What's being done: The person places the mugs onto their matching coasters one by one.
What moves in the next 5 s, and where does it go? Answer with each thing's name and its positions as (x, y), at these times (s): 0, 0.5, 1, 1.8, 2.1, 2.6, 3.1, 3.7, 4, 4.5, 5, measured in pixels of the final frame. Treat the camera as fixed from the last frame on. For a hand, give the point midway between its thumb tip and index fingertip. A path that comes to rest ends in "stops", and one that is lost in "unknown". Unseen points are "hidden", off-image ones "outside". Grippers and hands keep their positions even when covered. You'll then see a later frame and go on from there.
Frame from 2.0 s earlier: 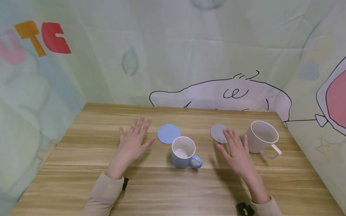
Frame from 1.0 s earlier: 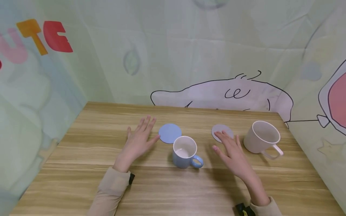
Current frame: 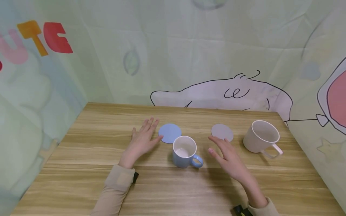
right hand: (202, 142) (200, 145) (198, 147) (194, 150) (194, 151) (190, 154) (189, 156) (188, 158) stops

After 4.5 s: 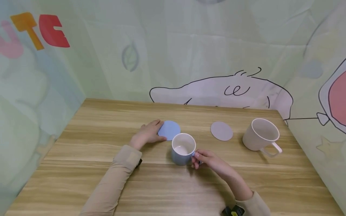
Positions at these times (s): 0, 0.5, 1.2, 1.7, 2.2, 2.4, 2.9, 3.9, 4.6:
blue mug with white interior: (184, 149) (184, 149) (184, 149) (182, 149) (182, 149) (182, 148) (183, 147) (182, 142) (183, 138)
right hand: (186, 157) (188, 157) (189, 156) (188, 156) (188, 155) (188, 155) (189, 154) (188, 149) (189, 146)

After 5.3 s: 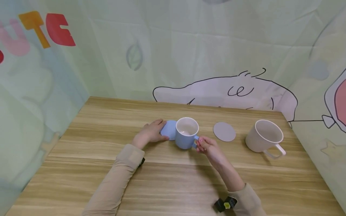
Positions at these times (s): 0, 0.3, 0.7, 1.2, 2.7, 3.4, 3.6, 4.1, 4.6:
blue mug with white interior: (187, 133) (186, 132) (185, 131) (183, 127) (177, 124) (175, 123) stops
right hand: (192, 142) (191, 140) (189, 138) (188, 135) (182, 131) (179, 130) stops

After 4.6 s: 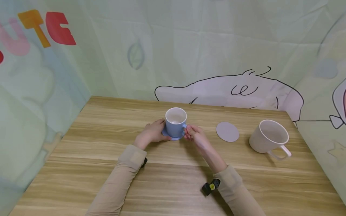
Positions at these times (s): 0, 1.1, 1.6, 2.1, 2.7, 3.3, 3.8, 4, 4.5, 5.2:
right hand: (180, 129) (178, 129) (178, 129) (176, 129) (176, 128) (179, 127) (181, 128) (183, 129) (187, 132) (192, 136)

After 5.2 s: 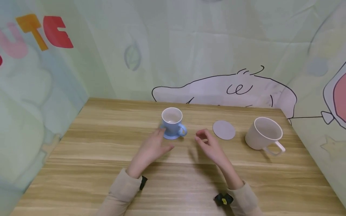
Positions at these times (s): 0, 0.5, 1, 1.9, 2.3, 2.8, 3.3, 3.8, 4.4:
left hand: (163, 136) (166, 138) (169, 139) (184, 140) (192, 139) (197, 136) (200, 135) (201, 132) (203, 131)
right hand: (189, 135) (195, 138) (201, 140) (211, 144) (215, 146) (219, 146) (225, 146) (228, 144) (232, 142)

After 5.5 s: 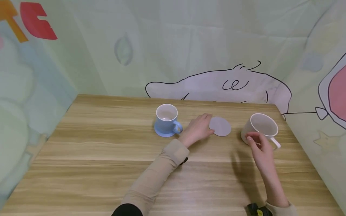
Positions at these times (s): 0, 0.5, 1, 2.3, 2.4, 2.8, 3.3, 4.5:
right hand: (240, 135) (246, 134) (256, 133) (272, 136) (270, 137) (264, 139) stops

